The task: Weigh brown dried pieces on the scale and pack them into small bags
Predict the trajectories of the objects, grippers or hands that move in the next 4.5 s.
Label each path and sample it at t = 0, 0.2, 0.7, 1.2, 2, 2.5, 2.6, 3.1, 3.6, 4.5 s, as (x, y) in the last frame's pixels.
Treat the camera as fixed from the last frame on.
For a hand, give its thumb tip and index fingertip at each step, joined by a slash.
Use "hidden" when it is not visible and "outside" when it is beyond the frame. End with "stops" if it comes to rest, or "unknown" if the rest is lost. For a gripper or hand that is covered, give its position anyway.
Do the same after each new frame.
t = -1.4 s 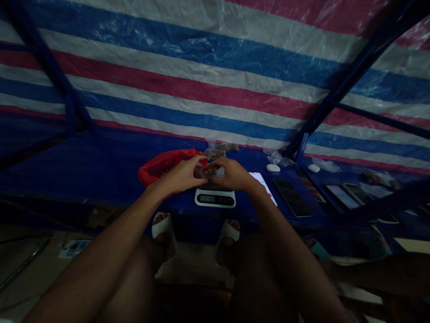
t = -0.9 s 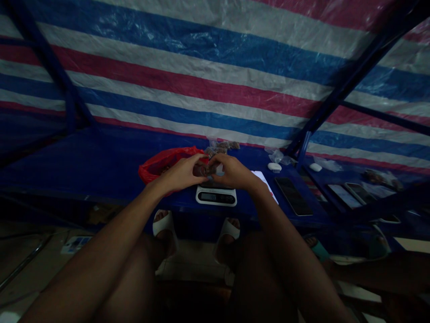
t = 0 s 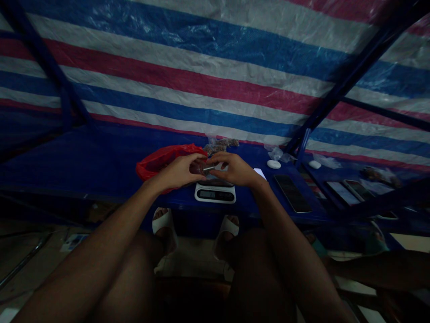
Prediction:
small clear zip bag of brown pieces: (200, 167) (200, 166) (196, 166) (195, 162) (201, 161) (198, 155) (198, 153) (203, 161) (208, 161) (209, 160)
left hand: (208, 179)/(210, 159) (207, 177)/(210, 158) (205, 178)/(206, 157) (205, 170)/(204, 152) (205, 171)/(202, 158) (205, 161)/(198, 135) (202, 160)/(199, 134) (208, 157)/(205, 148) (201, 149)/(201, 152) (208, 151)/(208, 152)
right hand: (211, 172)/(203, 167) (209, 169)/(202, 163) (203, 166)/(194, 159) (198, 160)/(195, 150) (210, 162)/(205, 141) (217, 176)/(213, 162) (215, 172)/(213, 159) (211, 155)/(212, 158) (215, 152)/(217, 155) (209, 152)/(210, 155)

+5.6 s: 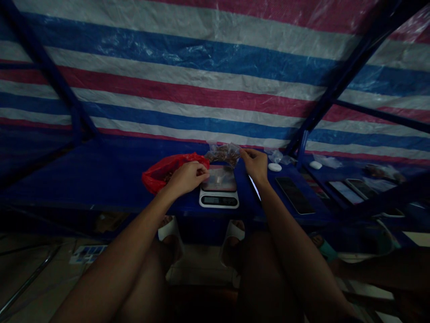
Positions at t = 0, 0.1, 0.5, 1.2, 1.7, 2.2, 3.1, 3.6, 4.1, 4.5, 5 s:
left hand: (209, 174)/(209, 176) (212, 171)/(213, 172) (199, 161)/(198, 168) (183, 177)/(187, 175) (186, 173)/(191, 171) (162, 183)/(160, 182) (164, 160)/(157, 146) (172, 179)/(176, 177) (180, 180)/(179, 181) (176, 176)/(179, 176) (176, 177)/(182, 176)
right hand: (240, 149)/(238, 151) (240, 149)/(238, 151) (243, 151)/(241, 150) (233, 156)/(232, 164) (230, 154)/(228, 159) (200, 165)/(204, 154) (171, 181)/(175, 174) (181, 175)/(179, 174) unknown

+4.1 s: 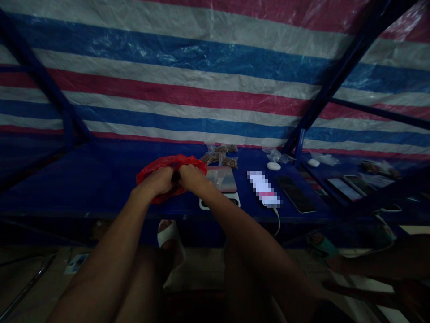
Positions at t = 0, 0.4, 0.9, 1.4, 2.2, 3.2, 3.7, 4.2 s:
left hand: (178, 183)/(178, 183) (174, 179)/(178, 179) (175, 180)/(180, 179) (181, 179)/(184, 179) (197, 175)/(202, 171) (216, 171)/(226, 172) (218, 168)/(224, 168) (217, 173)/(224, 170)

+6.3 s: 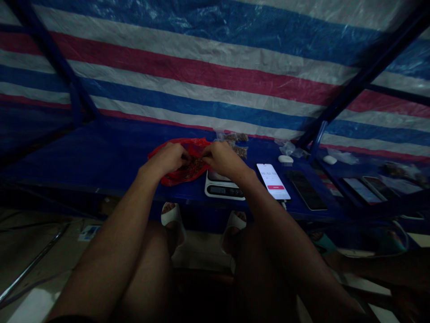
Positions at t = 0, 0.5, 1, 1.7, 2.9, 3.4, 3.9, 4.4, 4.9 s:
red plastic bag of dried pieces: (184, 162) (184, 162) (184, 162) (184, 162) (184, 162) (184, 161) (172, 151) (171, 150) (176, 154)
left hand: (185, 162)/(190, 163) (211, 161)/(216, 163) (220, 159)/(226, 161) (230, 161)/(236, 161) (223, 150)/(224, 147) (176, 164)/(170, 160) (157, 153)/(156, 140) (164, 142)/(156, 125) (169, 161)/(176, 154)
right hand: (208, 159)/(202, 161) (234, 159)/(226, 162) (231, 161)/(225, 159) (249, 174)/(241, 178) (238, 160)/(231, 163) (211, 153)/(211, 136) (211, 146)/(205, 137) (178, 168)/(177, 163) (181, 159)/(176, 161)

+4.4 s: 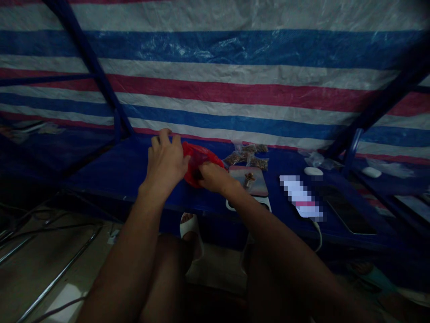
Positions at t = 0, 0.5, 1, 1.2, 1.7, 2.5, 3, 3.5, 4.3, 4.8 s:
left hand: (190, 156)/(183, 141) (193, 173)/(199, 166) (194, 171)/(199, 170) (195, 166)/(201, 166) (202, 177)/(204, 175) (203, 172)/(207, 175) (207, 173)/(210, 174) (215, 169)/(217, 169) (203, 165)/(207, 164) (184, 165)/(188, 165)
right hand: (200, 180)/(199, 175) (203, 171)/(199, 172) unknown

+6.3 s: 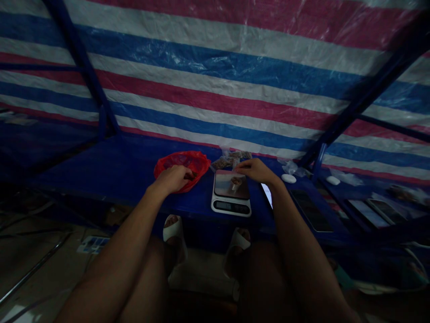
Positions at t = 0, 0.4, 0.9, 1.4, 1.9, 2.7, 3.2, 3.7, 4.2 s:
left hand: (187, 180)/(193, 180) (189, 179)/(193, 181) (211, 166)/(210, 167) (236, 179)/(235, 178) (194, 174)/(198, 173) (194, 177)/(198, 179) (221, 169)/(224, 167) (240, 177)/(241, 178) (238, 178)/(239, 176)
right hand: (235, 172)/(233, 173) (240, 178)/(239, 179) (241, 175)/(239, 178) (243, 176)/(241, 178) (245, 172)/(243, 176) (243, 170)/(241, 173) (237, 167)/(234, 164) (242, 177)/(241, 172) (242, 179)/(241, 176)

